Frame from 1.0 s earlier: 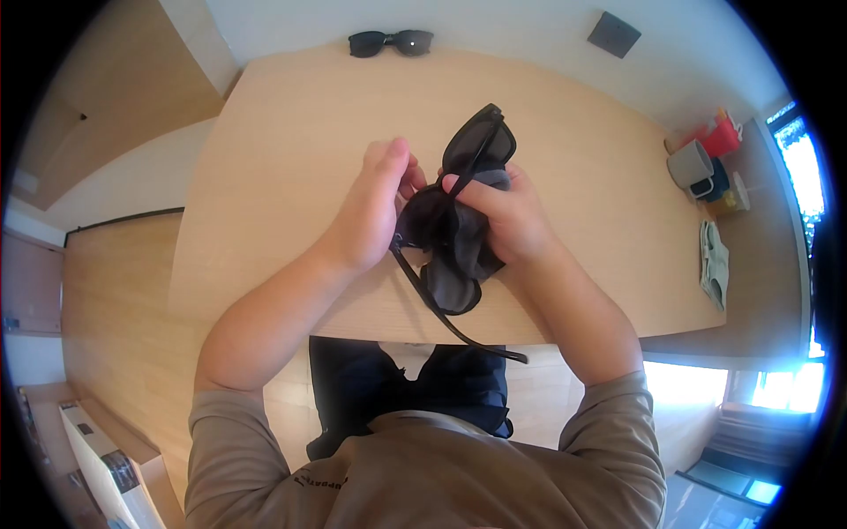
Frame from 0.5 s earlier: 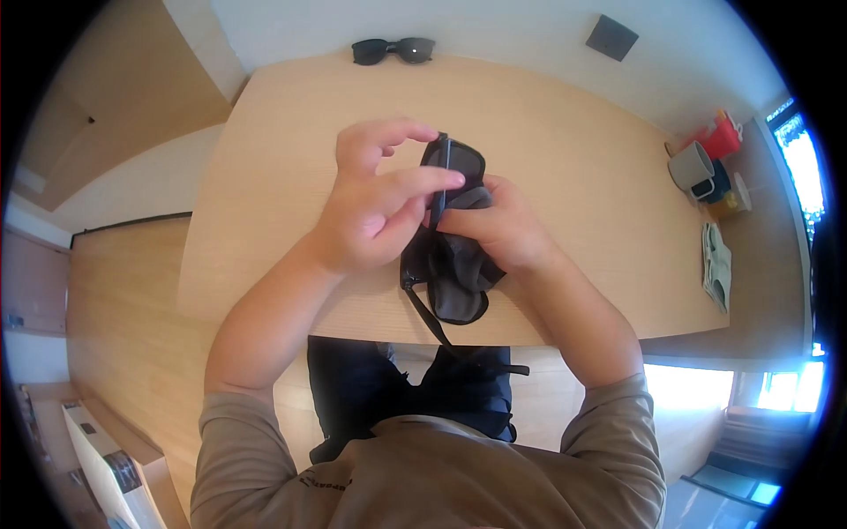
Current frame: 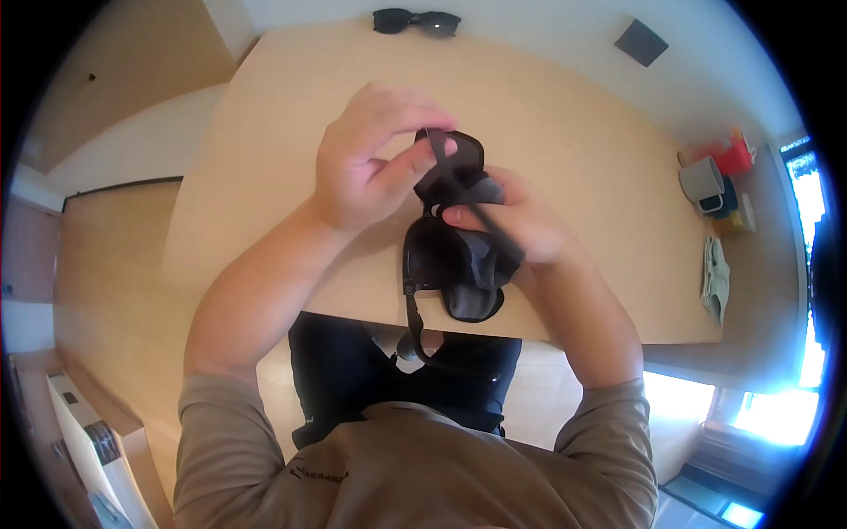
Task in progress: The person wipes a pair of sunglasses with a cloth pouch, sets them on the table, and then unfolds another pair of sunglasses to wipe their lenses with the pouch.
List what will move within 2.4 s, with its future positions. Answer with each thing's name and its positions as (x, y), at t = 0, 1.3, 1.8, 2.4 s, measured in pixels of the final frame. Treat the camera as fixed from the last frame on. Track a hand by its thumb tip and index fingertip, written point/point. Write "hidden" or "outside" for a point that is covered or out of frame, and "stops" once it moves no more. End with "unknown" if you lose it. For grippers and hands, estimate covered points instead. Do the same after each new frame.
black sunglasses: (434, 212) (414, 206) (404, 207) (390, 206)
dark gray cloth pouch: (476, 258) (463, 266) (464, 251) (443, 263)
left hand: (448, 144)/(443, 125) (435, 103)/(423, 97) (423, 107)/(420, 101) (414, 98)/(404, 102)
right hand: (448, 212)/(435, 192) (414, 242)/(423, 222) (437, 197)/(436, 194) (419, 226)/(413, 209)

